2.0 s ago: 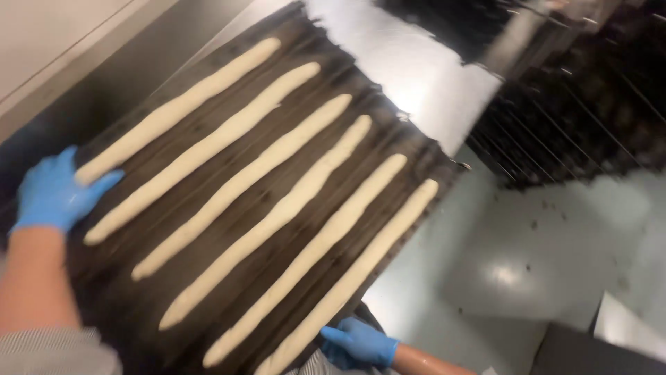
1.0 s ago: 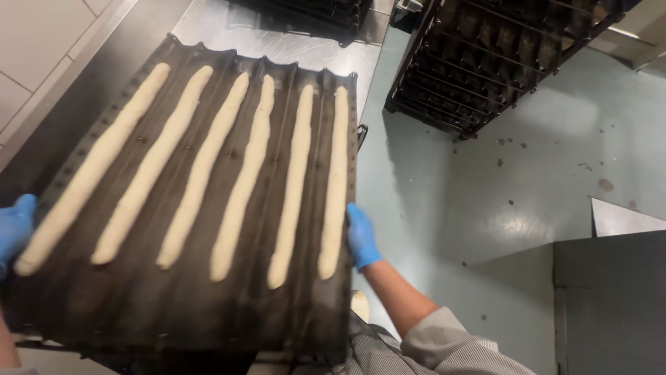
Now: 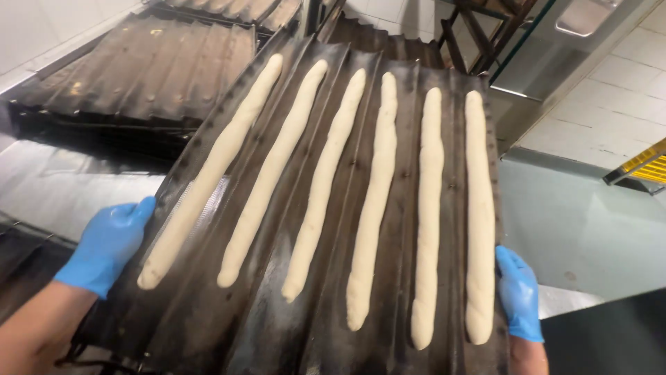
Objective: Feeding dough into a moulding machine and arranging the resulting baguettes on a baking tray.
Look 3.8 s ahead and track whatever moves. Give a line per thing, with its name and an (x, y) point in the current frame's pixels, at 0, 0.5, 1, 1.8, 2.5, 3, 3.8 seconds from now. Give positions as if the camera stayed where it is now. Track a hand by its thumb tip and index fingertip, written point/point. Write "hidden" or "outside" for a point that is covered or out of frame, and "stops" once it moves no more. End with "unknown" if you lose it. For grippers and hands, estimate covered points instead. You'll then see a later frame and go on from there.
dark baguette tray with six dough sticks: (338, 193) (348, 156) (404, 26) outside hidden hidden hidden
left hand: (150, 205)/(149, 222) (158, 129)/(157, 145) (259, 4)/(253, 9) (251, 109)/(249, 123) outside outside unknown
right hand: (502, 255)/(492, 252) (515, 207)/(511, 195) (465, 102)/(459, 94) (456, 3)/(445, 7) outside outside unknown

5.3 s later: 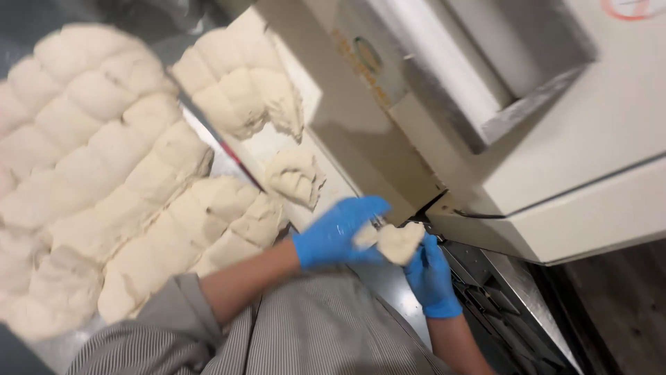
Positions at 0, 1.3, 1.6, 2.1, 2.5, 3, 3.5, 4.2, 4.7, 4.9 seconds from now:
dough piece: (395, 242) outside outside hidden hidden hidden hidden hidden hidden hidden
dough piece: (293, 175) (293, 175) (303, 173) (325, 188) (388, 220) (327, 227) (349, 211) (362, 227) (405, 195) (480, 52)
left hand: (372, 252)/(376, 205) outside (296, 172)/(283, 138) (319, 193)/(322, 184) (367, 242)/(373, 200) (324, 179)/(355, 187) (310, 173)/(337, 163) (330, 212)/(324, 196) (380, 147)/(378, 118) outside
right hand: (425, 238)/(409, 224) outside (423, 217)/(416, 206) (399, 231)/(387, 234) (407, 219)/(388, 198) (348, 250)/(342, 207) (375, 197)/(364, 178) (401, 243)/(430, 200) (439, 233)/(431, 187) (563, 46)/(536, 21)

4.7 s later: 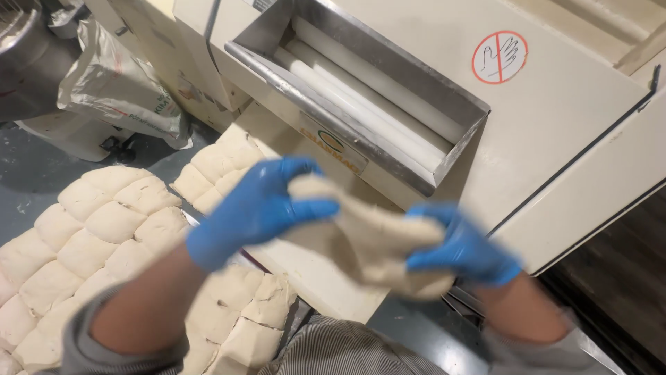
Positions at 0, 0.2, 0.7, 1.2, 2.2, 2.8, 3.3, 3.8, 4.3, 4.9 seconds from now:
dough piece: (369, 237) (381, 129) (344, 84) hidden hidden hidden hidden hidden hidden hidden
dough piece: hidden hidden hidden (272, 191) (329, 251) (389, 291) (470, 338) (405, 260) (360, 286) (374, 106)
left hand: (336, 208)/(333, 188) (328, 114)/(328, 99) (320, 49)/(322, 48) (222, 265)/(226, 262) (261, 229)/(258, 209) (314, 230)/(325, 210) (340, 252)/(344, 227) (406, 283)/(398, 239) (329, 259)/(346, 243) (305, 93)/(320, 63)
right hand: (406, 261)/(392, 227) (435, 117)/(418, 104) (396, 94)/(394, 72) (267, 176)/(273, 166) (325, 240)/(321, 239) (383, 282)/(380, 279) (462, 325)/(457, 318) (422, 282)/(439, 248) (381, 299)/(374, 267) (431, 95)/(422, 74)

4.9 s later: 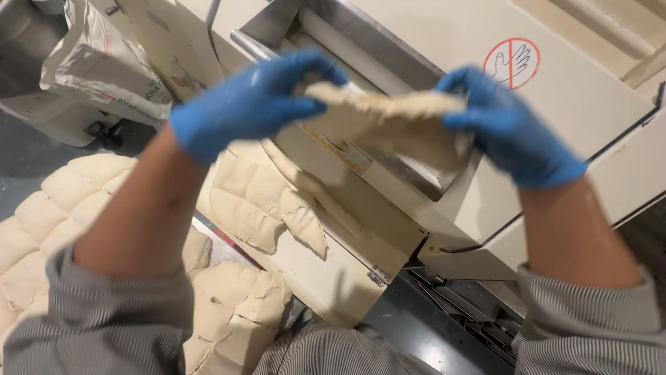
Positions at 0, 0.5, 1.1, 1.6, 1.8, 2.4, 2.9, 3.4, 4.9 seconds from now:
dough piece: (390, 123) (365, 87) hidden hidden hidden hidden hidden hidden hidden
dough piece: (303, 221) (303, 221) (303, 221) (303, 221) (303, 221) (303, 221) (303, 221) (303, 221) (385, 294)
raw baguette: (310, 187) (310, 187) (300, 175) (345, 308) (437, 338) outside (625, 335) (638, 337) (638, 337)
left hand: (324, 108)/(341, 79) (312, 59)/(311, 46) (282, 335)/(286, 325) (343, 323)/(316, 264) (390, 362)/(389, 330) (632, 332)/(622, 322) (568, 334)/(572, 311) (426, 357)/(413, 330) (382, 320)/(363, 272)
right hand: (450, 117)/(441, 94) (398, 149)/(396, 130) (320, 200)/(325, 202) (348, 355)/(331, 326) outside/(457, 354) outside outside (437, 321)/(434, 310) (397, 277)/(383, 261)

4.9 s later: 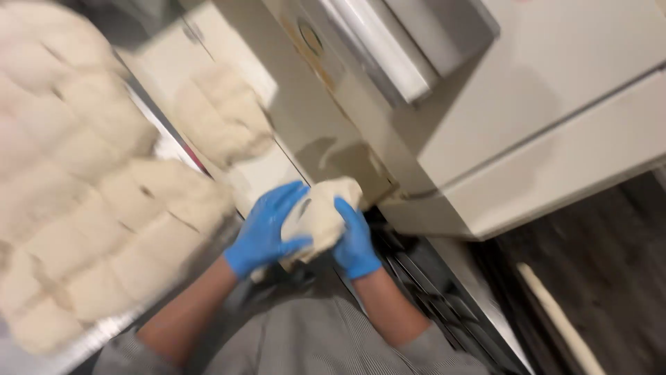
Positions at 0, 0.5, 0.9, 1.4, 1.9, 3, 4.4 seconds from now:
dough piece: (321, 217) (312, 257) (254, 212) outside outside hidden hidden
raw baguette: hidden hidden hidden hidden (271, 62) (359, 216) (608, 316)
left hand: (309, 240)/(302, 188) (305, 252)/(312, 220) (235, 216)/(255, 177) outside outside (312, 206)/(322, 182) (547, 312)/(554, 293)
right hand: (338, 204)/(331, 188) (339, 250)/(353, 194) (270, 203)/(271, 177) outside (292, 46)/(300, 24) (382, 257)/(372, 206) (638, 348)/(646, 348)

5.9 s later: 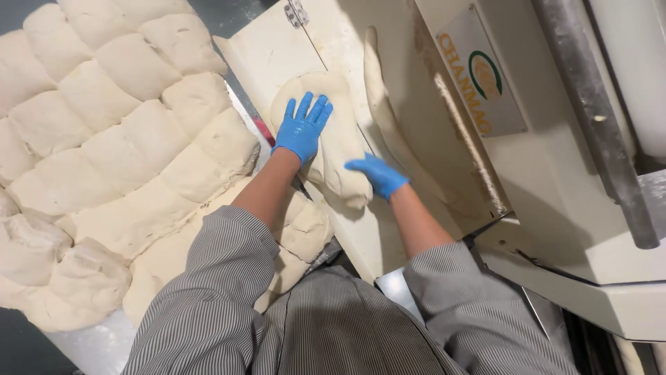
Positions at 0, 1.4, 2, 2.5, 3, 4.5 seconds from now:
dough piece: (349, 177) (405, 262) (466, 181) outside (560, 26) hidden
raw baguette: (390, 130) (390, 130) (390, 130) (390, 130) (378, 117) outside
left hand: (311, 130)/(329, 104) (451, 321)/(440, 294) (536, 261)/(546, 204) outside (359, 213)/(363, 190) outside
right hand: (347, 165)/(340, 156) (484, 318)/(489, 289) (573, 300)/(579, 254) outside (402, 188)/(429, 169) outside

